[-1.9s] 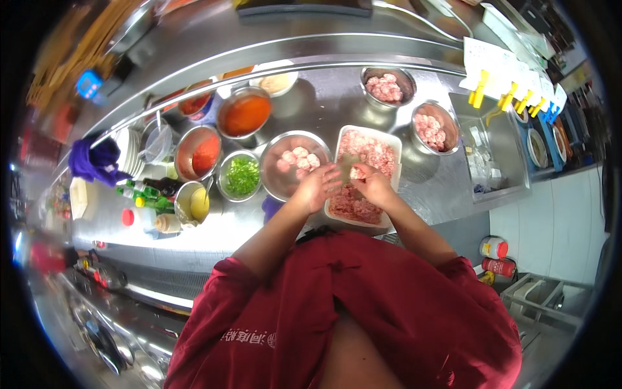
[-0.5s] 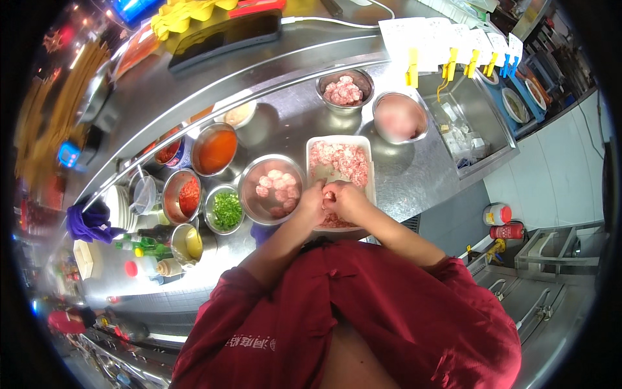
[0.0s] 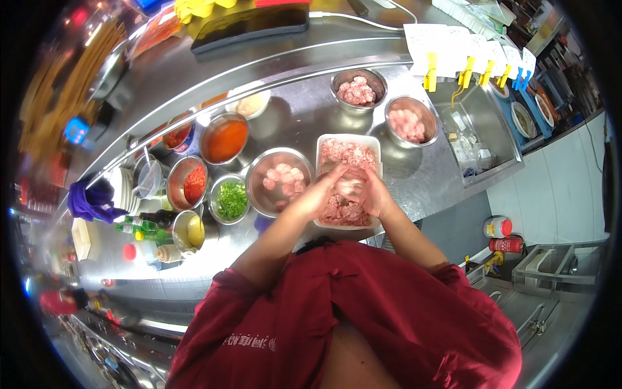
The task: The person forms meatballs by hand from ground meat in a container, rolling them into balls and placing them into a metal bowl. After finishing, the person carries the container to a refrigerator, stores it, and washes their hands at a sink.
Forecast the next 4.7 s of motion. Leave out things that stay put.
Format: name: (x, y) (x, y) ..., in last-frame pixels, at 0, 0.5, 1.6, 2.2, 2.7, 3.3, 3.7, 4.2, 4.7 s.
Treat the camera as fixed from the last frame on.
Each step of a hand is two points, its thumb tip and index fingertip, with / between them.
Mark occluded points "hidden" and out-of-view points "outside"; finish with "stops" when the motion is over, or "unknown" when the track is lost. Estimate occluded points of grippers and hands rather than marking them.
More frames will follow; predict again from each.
pink raw meatball: (347, 189) (332, 206) (348, 185) (351, 186) (345, 187) (334, 185) (296, 198) (268, 201) hidden
left hand: (339, 165)/(353, 170) (333, 178)/(347, 181) (320, 167)/(328, 173) (319, 168)/(333, 169) (316, 160)/(326, 167) (312, 167)/(326, 164) (293, 176)/(303, 178) (260, 181)/(268, 188) (266, 176)/(267, 175)
right hand: (362, 165)/(350, 173) (360, 157)/(343, 168) (348, 162)/(339, 179) (356, 155)/(340, 174) (348, 158)/(338, 176) (340, 155)/(323, 172) (305, 162)/(296, 173) (272, 160)/(270, 176) (353, 159)/(346, 166)

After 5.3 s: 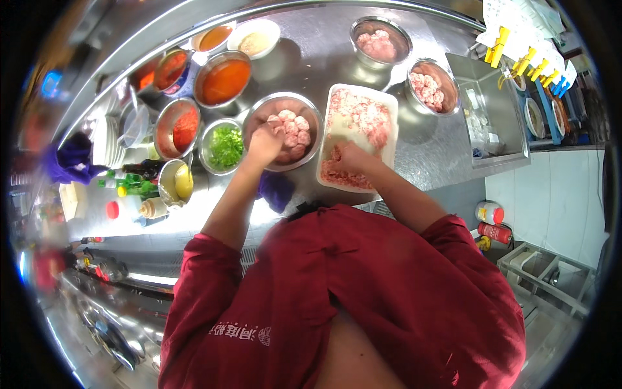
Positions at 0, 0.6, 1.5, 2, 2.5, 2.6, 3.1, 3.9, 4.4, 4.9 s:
pink raw meatball: (336, 154) (341, 146) (355, 149) (375, 134) (339, 148) (353, 146) (345, 155) (359, 148) (335, 151) (339, 153)
left hand: (282, 129)/(279, 127) (317, 127)/(321, 124) (346, 128)/(353, 130) (354, 130)/(361, 141) (343, 112)/(364, 122) (359, 118)/(369, 129) (349, 132)/(356, 139) (363, 126)/(362, 135) (336, 117)/(350, 124) (343, 123)/(358, 130)
right hand: (333, 165)/(337, 149) (342, 152)/(342, 139) (352, 154)/(356, 143) (372, 139)/(375, 126) (370, 146)/(363, 137) (401, 125)/(381, 124) (378, 121)/(355, 134) (390, 118)/(371, 127) (382, 116)/(361, 129) (374, 119)/(353, 133)

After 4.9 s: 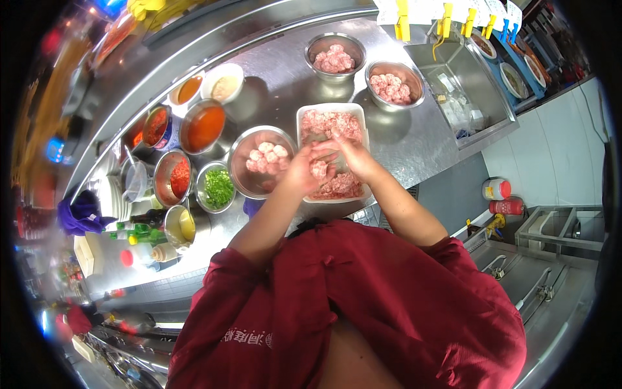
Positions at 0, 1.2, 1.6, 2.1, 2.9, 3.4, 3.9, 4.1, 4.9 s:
pink raw meatball: (319, 169) (318, 168) (311, 156) (348, 153) (324, 161) (267, 164) hidden hidden hidden
left hand: (316, 141)/(331, 144) (315, 143)/(326, 150) (311, 135)/(318, 141) (329, 136)/(337, 136) (310, 138)/(316, 145) (197, 186)/(208, 181) (229, 184)/(236, 180) (250, 163)/(254, 159) (297, 165)/(301, 163)
right hand: (339, 130)/(325, 147) (338, 124)/(324, 141) (345, 128)/(337, 146) (352, 125)/(335, 138) (333, 125)/(319, 141) (251, 150)/(257, 163) (296, 115)/(296, 121) (346, 140)/(346, 137) (336, 183)/(336, 182)

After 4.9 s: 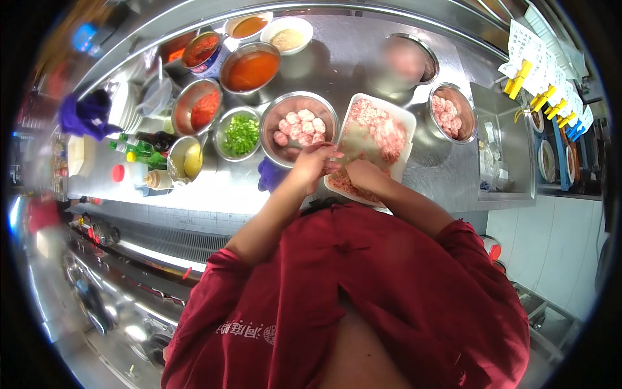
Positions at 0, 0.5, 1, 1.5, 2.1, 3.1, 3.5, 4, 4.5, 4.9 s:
pink raw meatball: hidden (366, 158) (353, 154) (357, 155) (378, 157) (358, 160) (355, 156) (351, 166) (350, 155) (357, 162)
left hand: (330, 147)/(334, 146) (342, 140)/(350, 144) (365, 124)/(371, 135) (351, 136)/(362, 144) (352, 133)/(363, 145) (373, 140)/(376, 146) (348, 135)/(363, 145) (349, 135)/(363, 146) (360, 132)/(363, 144) (351, 135)/(368, 147)
right hand: (354, 178)/(354, 177) (361, 162)/(364, 149) (386, 151)/(380, 140) (387, 131)/(362, 141) (382, 133)/(362, 148) (399, 135)/(378, 137) (375, 140)/(364, 143) (349, 168)/(351, 158) (379, 159)/(371, 156) (381, 138)/(363, 149)

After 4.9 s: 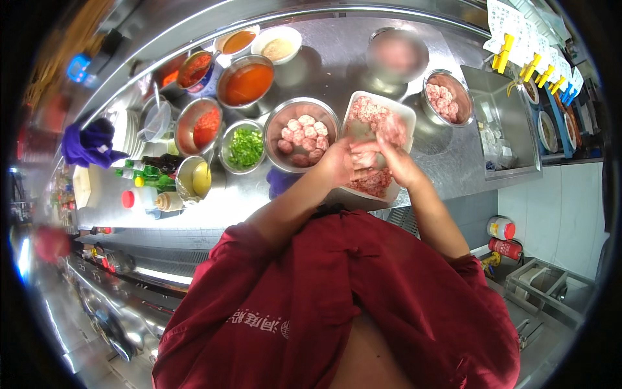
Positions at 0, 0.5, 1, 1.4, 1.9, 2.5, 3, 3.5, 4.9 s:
pink raw meatball: (363, 159) (361, 155) (385, 153) (358, 164) (380, 151) (376, 154) (379, 157) (378, 152) hidden
left hand: (353, 133)/(371, 143) (364, 134)/(370, 142) (382, 137)/(389, 140) (363, 140)/(371, 149) (358, 132)/(362, 144) (353, 129)/(371, 137) (352, 125)/(359, 137) (375, 130)/(380, 143) (258, 149)/(267, 147)
right hand: (383, 131)/(367, 145) (398, 129)/(381, 138) (404, 127)/(384, 134) (394, 126)/(373, 136) (394, 125)/(372, 138) (394, 123)/(371, 133) (384, 128)/(369, 138) (397, 126)/(378, 138) (375, 120)/(376, 118)

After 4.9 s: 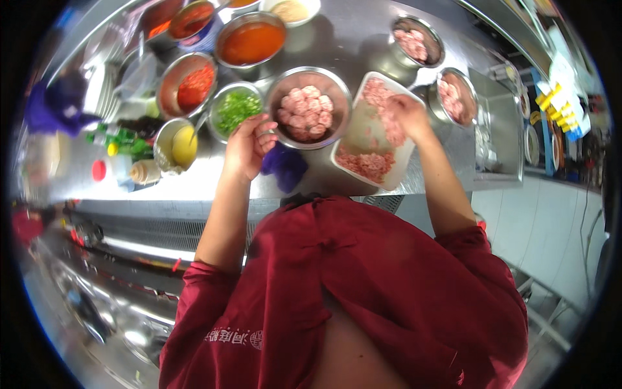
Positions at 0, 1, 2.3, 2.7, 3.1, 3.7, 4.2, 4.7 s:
pink raw meatball: hidden (374, 150) (367, 153) (371, 141) (386, 140) (394, 135) (372, 143) (353, 138)
left hand: (257, 119)/(266, 117) (360, 124)/(363, 127) (382, 122)/(380, 133) (366, 117)/(371, 128) (380, 112)/(380, 124) (390, 116)/(391, 117) (387, 117)/(385, 127) (363, 111)/(367, 122)
right hand: (384, 105)/(383, 102) (373, 157)/(371, 146) (406, 119)/(382, 123) (401, 116)/(373, 129) (400, 115)/(381, 123) (412, 115)/(388, 118) (400, 113)/(379, 119) (403, 106)/(376, 114)

